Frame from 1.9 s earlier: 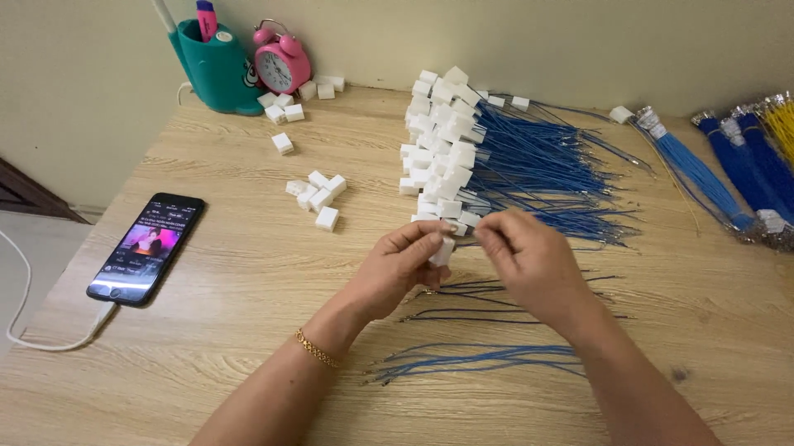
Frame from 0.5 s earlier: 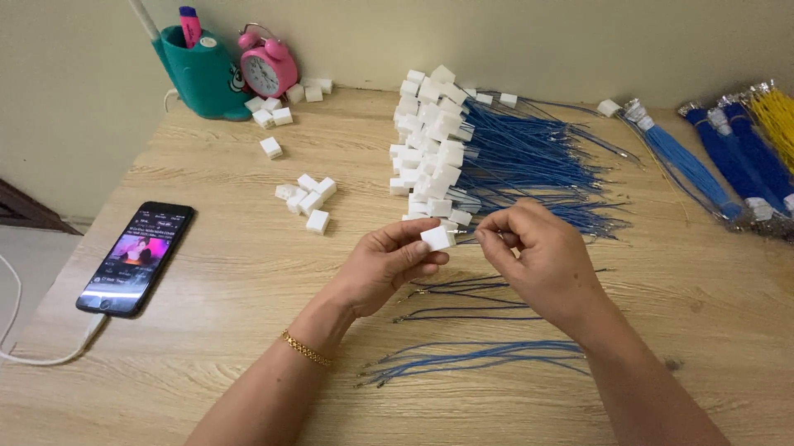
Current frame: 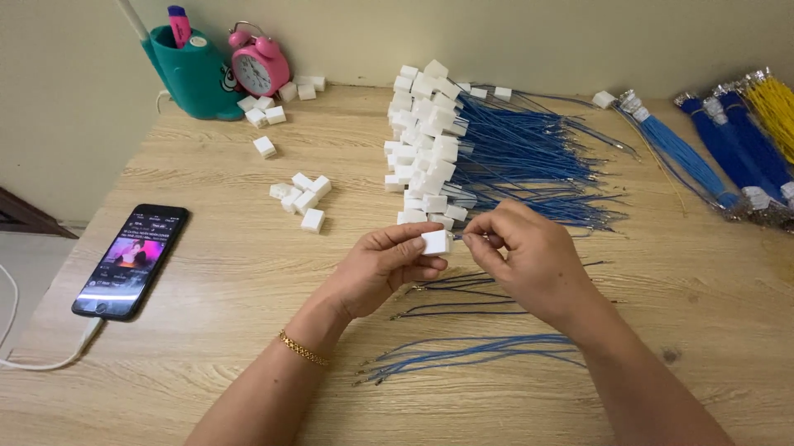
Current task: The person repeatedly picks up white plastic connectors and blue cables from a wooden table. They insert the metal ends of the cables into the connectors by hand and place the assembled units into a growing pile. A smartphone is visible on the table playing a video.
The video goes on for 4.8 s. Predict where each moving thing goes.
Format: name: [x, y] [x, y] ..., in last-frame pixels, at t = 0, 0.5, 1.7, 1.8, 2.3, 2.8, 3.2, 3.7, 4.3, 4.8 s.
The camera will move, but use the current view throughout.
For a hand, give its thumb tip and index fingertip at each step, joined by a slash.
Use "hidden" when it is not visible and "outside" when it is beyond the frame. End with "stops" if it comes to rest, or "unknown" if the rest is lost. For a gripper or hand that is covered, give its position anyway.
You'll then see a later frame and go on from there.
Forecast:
white plastic connector: [434, 243] [436, 245] [446, 251] [452, 253] [452, 254] [450, 249] [443, 248] stops
light blue cable: hidden hidden hidden hidden hidden [488, 347] [541, 245] [550, 239] [548, 238] [536, 239]
left hand: [422, 242]/[439, 227] [425, 246]/[439, 230] [432, 252]/[446, 235] [435, 255]/[450, 237] [435, 254]/[451, 243] [430, 251]/[443, 233] stops
right hand: [468, 239]/[470, 240] [464, 238]/[464, 241] [466, 250]/[469, 254] [468, 250]/[469, 251] [435, 330]/[433, 323] [435, 327]/[444, 320] [471, 250]/[472, 249] [480, 248]/[480, 251] [475, 254]/[474, 256] [466, 253]/[465, 257]

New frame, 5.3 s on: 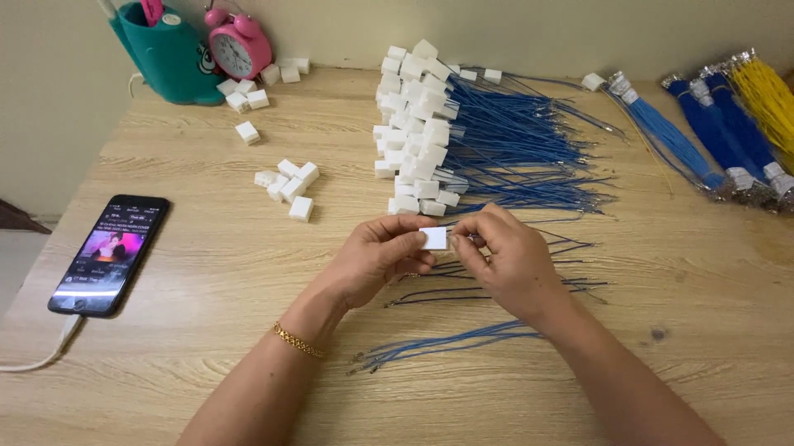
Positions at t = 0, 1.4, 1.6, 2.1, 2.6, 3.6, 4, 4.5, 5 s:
white plastic connector: [433, 238] [403, 225] [403, 225] [403, 225] [403, 225] hidden hidden hidden hidden
white plastic connector: [300, 209] [300, 209] [300, 209] [300, 209] [329, 204] [403, 192] [400, 202] [410, 205] [417, 210]
dark blue cable: [540, 232] [491, 212] [491, 212] [491, 212] hidden hidden hidden hidden hidden
light blue cable: [527, 223] [498, 223] [498, 223] [498, 223] [498, 223] hidden hidden hidden hidden
dark blue cable: hidden [501, 260] [496, 260] [500, 261] [513, 239] [536, 216] [509, 222] [520, 230] [525, 233]
left hand: [425, 239]/[433, 224] [369, 182]/[368, 160] [368, 230]/[373, 208] [400, 269]/[396, 259] [343, 213]/[330, 189] [394, 194]/[401, 173] [392, 198]/[397, 182] [405, 203]/[407, 184] [410, 208]/[414, 193]
right hand: [455, 241]/[454, 235] [445, 269]/[451, 267] [451, 263]/[454, 263] [432, 266]/[436, 261] [462, 232]/[457, 232] [483, 190]/[474, 196] [461, 210]/[459, 215] [463, 212]/[461, 215] [458, 206]/[462, 206]

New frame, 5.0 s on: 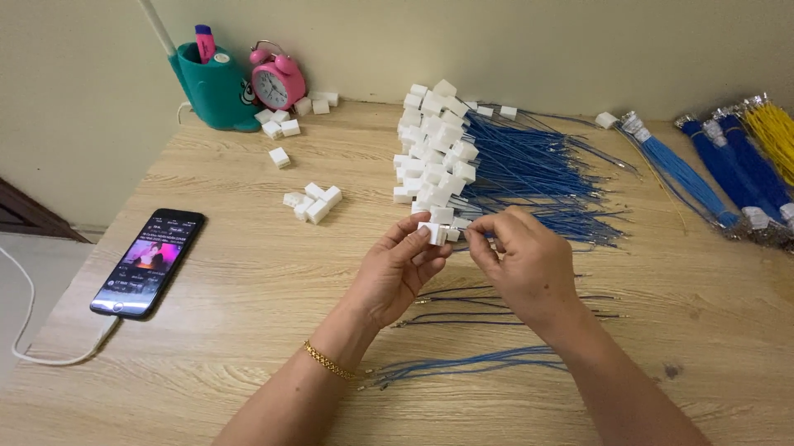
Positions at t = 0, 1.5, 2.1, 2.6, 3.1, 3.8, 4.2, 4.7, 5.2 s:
dark blue cable: [533, 258] [531, 261] [506, 263] [492, 259] [516, 251] [519, 255] [524, 257] [525, 262] [526, 256]
light blue cable: hidden hidden [484, 359] [481, 354] [522, 243] [521, 244] [528, 246] stops
right hand: [471, 230]/[474, 230] [458, 240]/[461, 247] [438, 348]/[440, 339] [413, 356]/[423, 350] [474, 244]/[466, 246] [468, 244]/[472, 248] [467, 246]/[468, 248] [458, 248]/[462, 248] [476, 256]/[472, 250]

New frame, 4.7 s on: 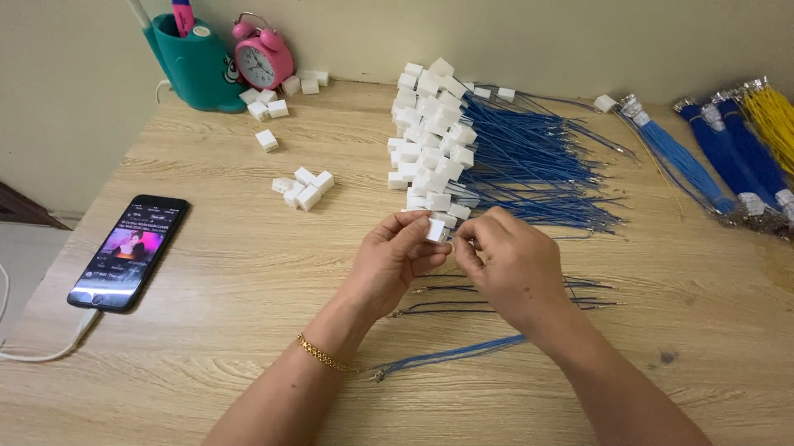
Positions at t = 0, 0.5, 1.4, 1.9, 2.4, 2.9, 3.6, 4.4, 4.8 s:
white plastic connector: [437, 230] [441, 232] [442, 121] hidden hidden hidden hidden hidden hidden
white plastic connector: [282, 185] [282, 185] [282, 185] [282, 185] hidden hidden [448, 262] [442, 244] [437, 244]
dark blue cable: [527, 253] [529, 247] [531, 159] hidden hidden hidden hidden hidden hidden
light blue cable: [527, 238] [530, 240] [532, 155] hidden hidden hidden hidden hidden hidden
dark blue cable: hidden [505, 281] [505, 281] [509, 279] [505, 281] [541, 251] [545, 263] [551, 260] [540, 261]
left hand: [427, 222]/[430, 218] [432, 222]/[432, 217] [454, 123]/[441, 114] [386, 129]/[380, 116] [302, 186]/[295, 169] [333, 190]/[325, 174] [443, 253]/[460, 251] [439, 247]/[454, 223] [436, 248]/[438, 230]
right hand: [459, 239]/[463, 239] [478, 247]/[473, 241] [605, 183]/[613, 181] [475, 282]/[477, 282] [436, 280]/[448, 282] [487, 249]/[483, 249] [490, 260]/[484, 255] [510, 242]/[504, 247] [477, 258]/[477, 259]

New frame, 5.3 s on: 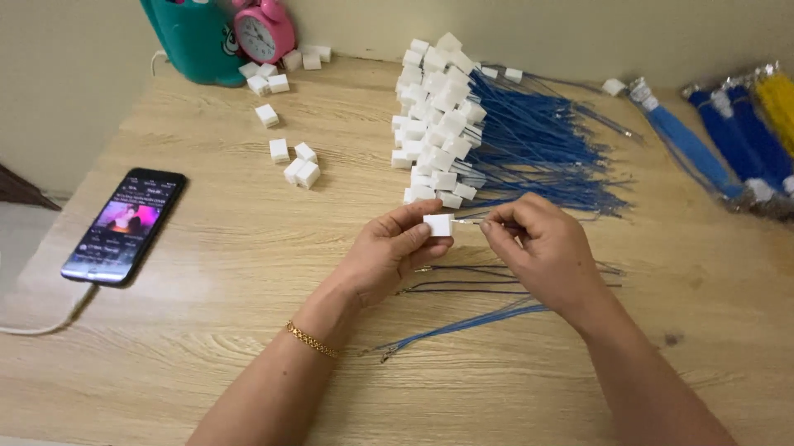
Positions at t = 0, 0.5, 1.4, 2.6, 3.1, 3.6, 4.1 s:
light blue cable: hidden hidden [482, 319] [536, 261] [543, 263] [529, 257] [530, 262]
right hand: [491, 223]/[488, 226] [489, 226]/[486, 234] [457, 273]/[462, 264] [478, 241]/[475, 240] [481, 238]/[478, 241] [481, 234]/[477, 239] [471, 237]/[470, 245]

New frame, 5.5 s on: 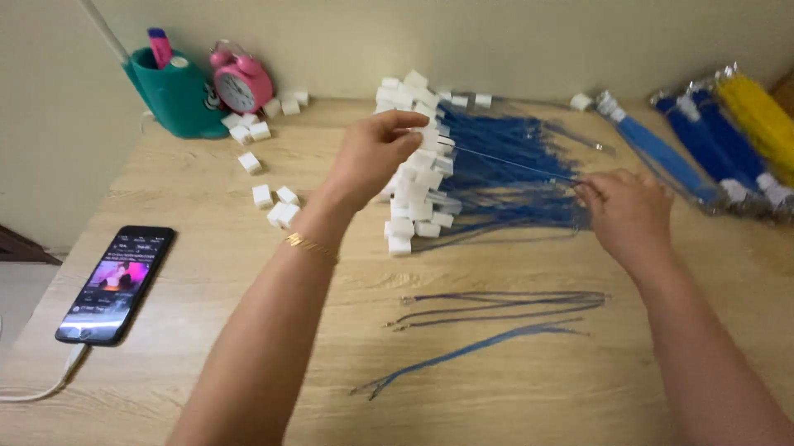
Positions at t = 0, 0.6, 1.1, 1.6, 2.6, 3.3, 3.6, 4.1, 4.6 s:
white plastic connector: [289, 216] [289, 216] [289, 216] [289, 216] [289, 216] [289, 216] [295, 216] [340, 230] [405, 244]
dark blue cable: [502, 295] [502, 295] [514, 291] [508, 288] [485, 263] [524, 268] [533, 270] [524, 270] [521, 271]
left hand: [415, 137]/[428, 123] [413, 136]/[400, 109] [384, 267]/[394, 246] [412, 290]/[412, 273] [398, 268]/[401, 262] [299, 216]/[281, 194] [297, 228]/[294, 209] [351, 236]/[347, 208] [398, 242]/[410, 229]
right hand: [583, 187]/[578, 186] [488, 236]/[489, 232] [444, 286]/[451, 287] [444, 287]/[451, 287] [511, 263]/[509, 257] [461, 255]/[455, 252] [464, 256]/[458, 256] [464, 260]/[459, 258] [459, 256]/[456, 259]

